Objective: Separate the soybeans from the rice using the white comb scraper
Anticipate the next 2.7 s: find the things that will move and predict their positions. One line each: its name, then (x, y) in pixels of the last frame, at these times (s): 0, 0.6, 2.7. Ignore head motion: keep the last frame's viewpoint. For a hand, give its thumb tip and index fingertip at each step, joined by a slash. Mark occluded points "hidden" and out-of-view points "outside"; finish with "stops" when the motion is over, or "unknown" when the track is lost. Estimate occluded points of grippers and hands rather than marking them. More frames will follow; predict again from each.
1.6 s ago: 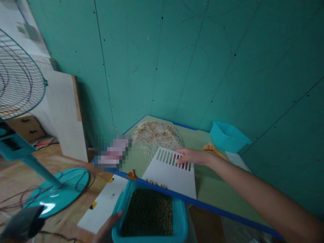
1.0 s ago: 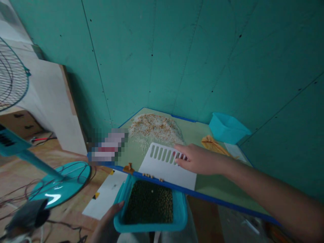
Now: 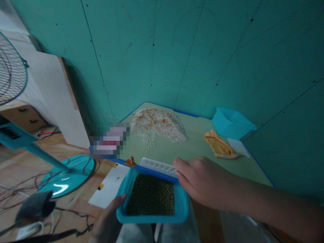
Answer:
teal plastic tub of beans: (153, 196) (149, 206) (145, 213)
left hand: (126, 193)/(129, 183) (123, 202)/(124, 191) (120, 211)/(126, 202)
right hand: (180, 175)/(179, 176) (180, 168)/(179, 168) (180, 169)/(179, 169)

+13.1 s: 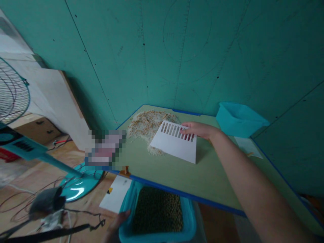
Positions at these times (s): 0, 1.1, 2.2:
white comb scraper: (175, 141) (169, 145) (166, 157)
teal plastic tub of beans: (158, 212) (157, 213) (148, 212)
left hand: (135, 217)/(133, 196) (134, 215)/(136, 200) (117, 215)/(126, 198)
right hand: (180, 134)/(177, 133) (174, 137)/(171, 135) (168, 147)/(165, 146)

